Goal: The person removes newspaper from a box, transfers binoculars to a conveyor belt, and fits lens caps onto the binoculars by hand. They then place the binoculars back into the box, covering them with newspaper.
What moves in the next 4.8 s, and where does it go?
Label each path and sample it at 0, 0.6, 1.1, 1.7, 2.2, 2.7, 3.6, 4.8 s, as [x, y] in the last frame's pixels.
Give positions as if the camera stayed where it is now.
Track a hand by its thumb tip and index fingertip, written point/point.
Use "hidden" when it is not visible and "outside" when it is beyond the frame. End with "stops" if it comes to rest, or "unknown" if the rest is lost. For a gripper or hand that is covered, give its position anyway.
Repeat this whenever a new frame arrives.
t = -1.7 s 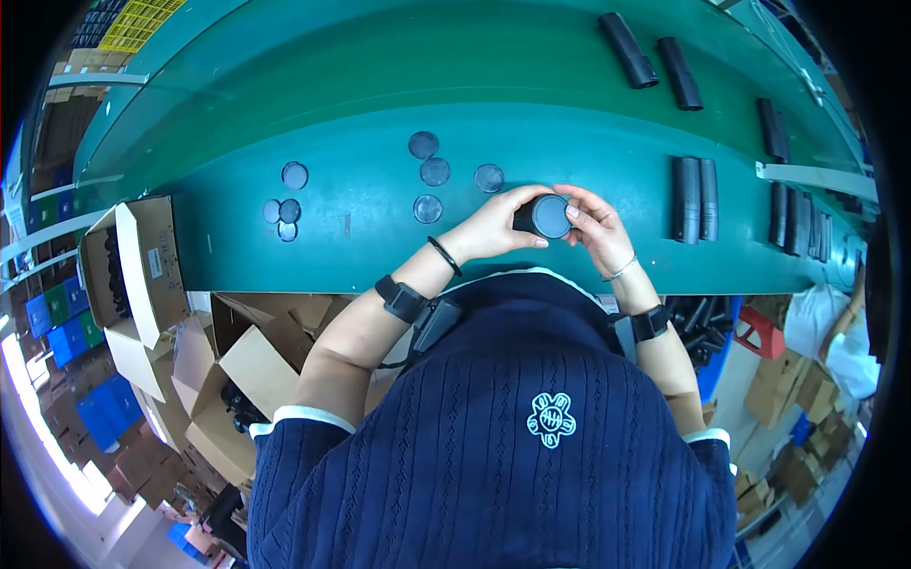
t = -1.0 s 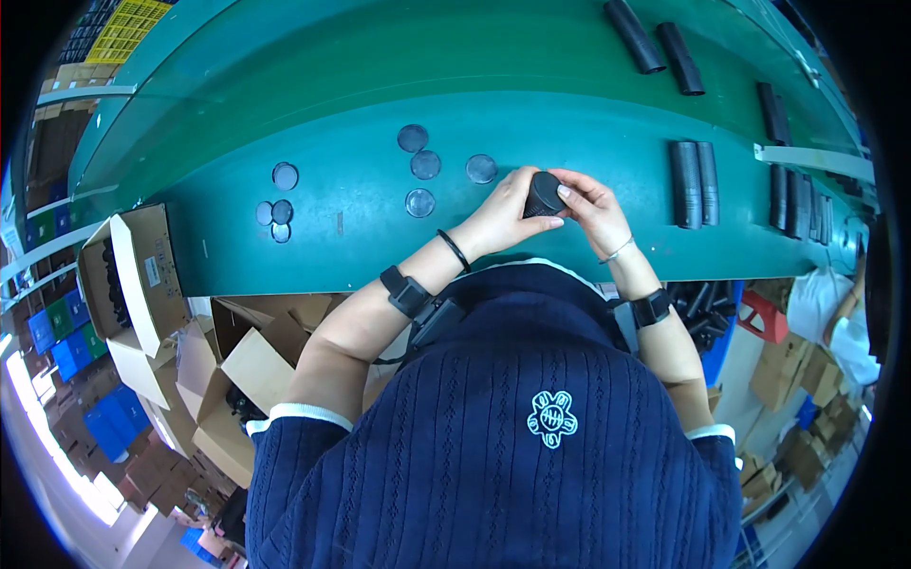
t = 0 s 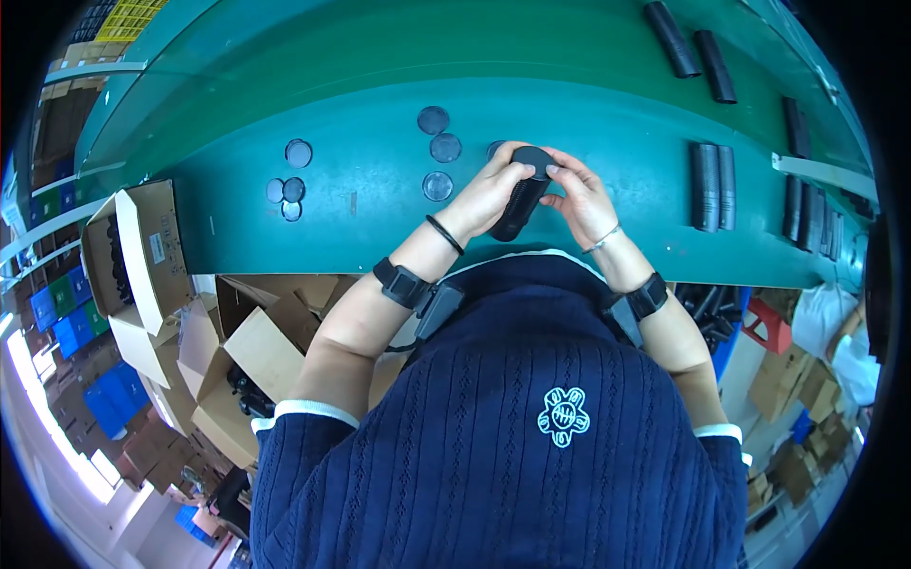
black monocular tube: [520, 196] [499, 229] [485, 242] [470, 225] [444, 228] [446, 220] [473, 217] [487, 199]
round black lens cap: [534, 159] [532, 205] [519, 217] [532, 192] [527, 188] [547, 173] hidden hidden
round black lens cap: [495, 149] [495, 149] [495, 149] [495, 149] [495, 149] [495, 149] [534, 180] [543, 184]
left hand: [528, 164]/[540, 152] [542, 237]/[527, 200] [524, 250]/[512, 217] [512, 241]/[500, 199] [500, 238]/[514, 196] [493, 222]/[495, 178] [511, 220]/[526, 172] [546, 205]/[540, 165]
right hand: [550, 168]/[541, 151] [545, 210]/[530, 186] [531, 226]/[515, 204] [542, 201]/[517, 186] [545, 204]/[533, 162] [561, 180]/[546, 153] [551, 187]/[515, 155] [542, 214]/[535, 167]

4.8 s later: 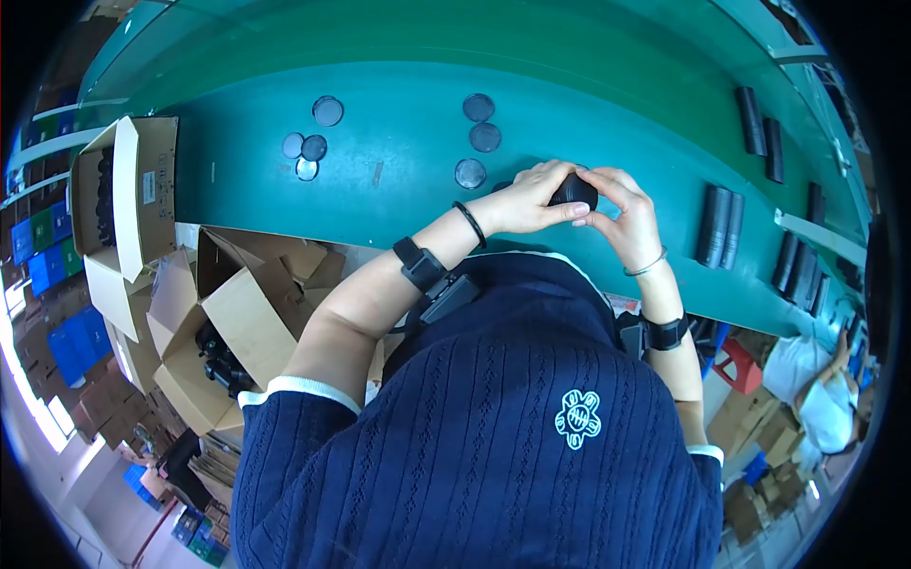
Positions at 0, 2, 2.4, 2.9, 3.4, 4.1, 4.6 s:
black monocular tube: [561, 193] [748, 111] [759, 131] stops
black monocular tube: [713, 225] [713, 225] [706, 206] [547, 187] [548, 187] [487, 205] [510, 202]
round black lens cap: hidden hidden hidden [579, 194] [564, 181] [550, 211] [554, 187]
left hand: [584, 213]/[581, 173] [524, 141]/[532, 145] [531, 142]/[539, 144] [563, 218]/[575, 159] [564, 218]/[562, 165] [534, 231]/[539, 190] [529, 230]/[521, 190]
right hand: [579, 220]/[583, 175] [697, 118]/[722, 113] [698, 225]/[720, 210] [591, 186]/[583, 157] [569, 193]/[569, 168] [551, 224]/[547, 194] [555, 182]/[543, 169]

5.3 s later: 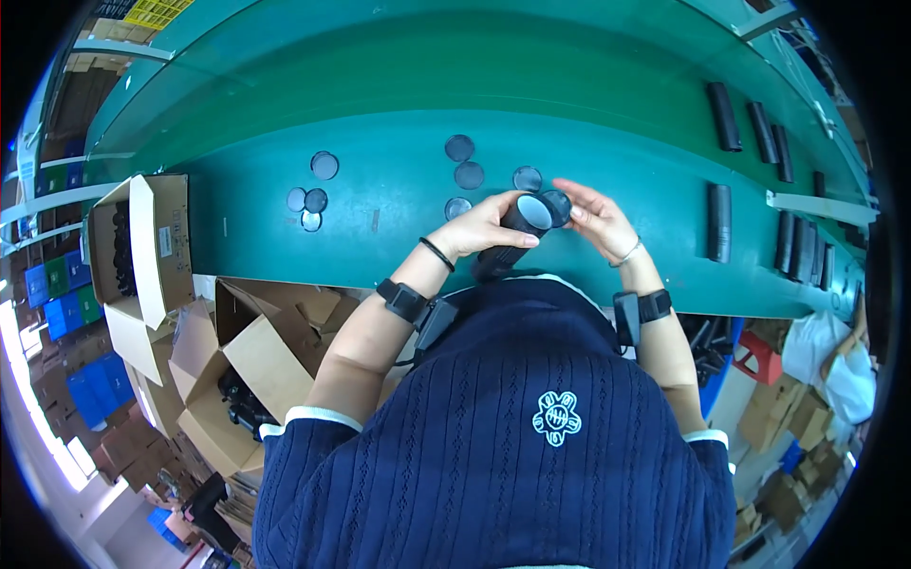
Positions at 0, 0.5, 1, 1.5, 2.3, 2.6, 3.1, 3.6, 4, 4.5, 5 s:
black monocular tube: [512, 236] [532, 226] [533, 227] [536, 226] [524, 233] [509, 231] [581, 177] [708, 107] [726, 108] stops
black monocular tube: [719, 222] [719, 222] [719, 222] [719, 222] [719, 222] [719, 222] [719, 222] [719, 222] [649, 214] [537, 228] [541, 215]
round black lens cap: [555, 208] [559, 218] [554, 222] [561, 221] [547, 231] [537, 236] hidden hidden hidden hidden hidden
left hand: [540, 245]/[547, 203] [548, 252]/[553, 198] [557, 255]/[555, 204] [560, 244]/[554, 206] [548, 243]/[545, 201] [547, 259]/[539, 194] [524, 149]/[538, 141] [489, 182]/[494, 178] [571, 190]/[570, 171] [545, 259]/[551, 200] [551, 244]/[539, 197]
right hand: [569, 207]/[560, 195] [561, 250]/[555, 197] [559, 253]/[554, 202] [560, 253]/[555, 207] [546, 234]/[540, 207] [538, 234]/[527, 216] [564, 227]/[568, 177] [699, 141]/[724, 127] [634, 222]/[654, 180] [563, 221]/[549, 198] [548, 238]/[544, 191]

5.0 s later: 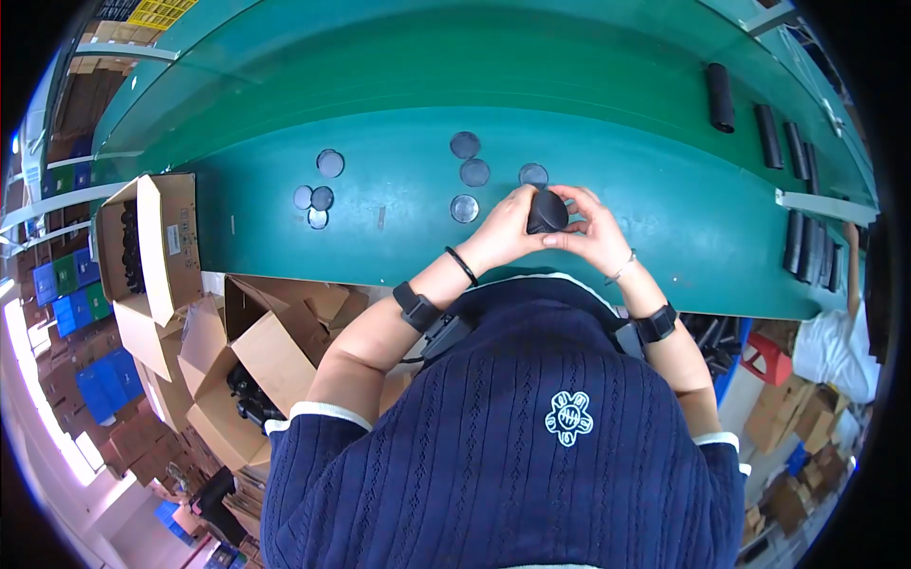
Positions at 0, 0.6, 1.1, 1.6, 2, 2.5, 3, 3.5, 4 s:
black monocular tube: [545, 213] [531, 234] [535, 229] [536, 222] [532, 217] [519, 231] stops
left hand: [556, 243]/[544, 195] [546, 251]/[542, 206] [545, 253]/[539, 205] [541, 247]/[534, 202] [539, 243]/[530, 201] [538, 245]/[524, 206] [530, 245]/[524, 203] [536, 252]/[522, 207] [528, 254]/[518, 208]
right hand: [552, 237]/[549, 189] [535, 246]/[536, 201] [532, 248]/[531, 201] [534, 238]/[536, 193] [525, 234]/[527, 186] [522, 232]/[529, 189] [526, 234]/[528, 187] [519, 245]/[518, 191] [524, 244]/[525, 194]

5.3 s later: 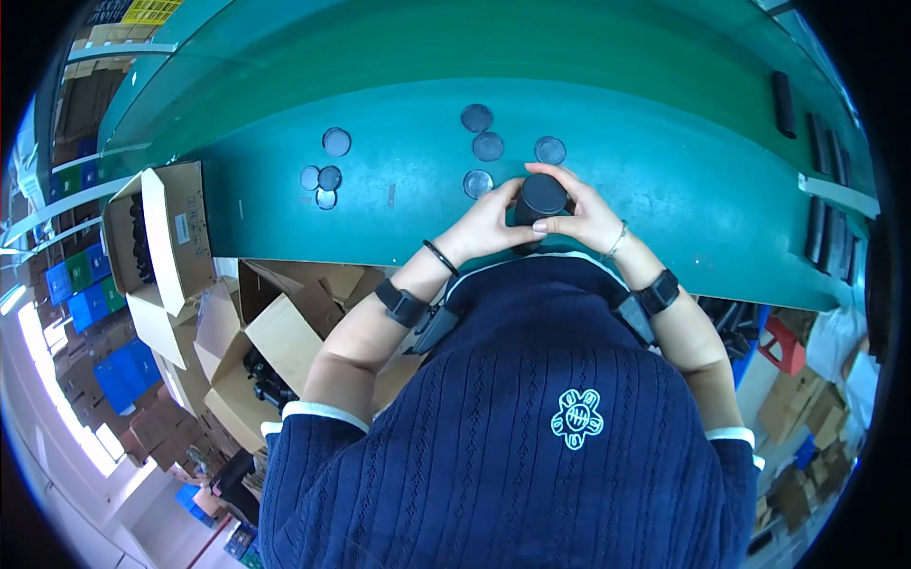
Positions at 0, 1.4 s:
black monocular tube: [537, 208] [553, 165]
left hand: [545, 236]/[538, 183] [537, 168]/[535, 132]
right hand: [537, 227]/[533, 167] [567, 208]/[579, 150]

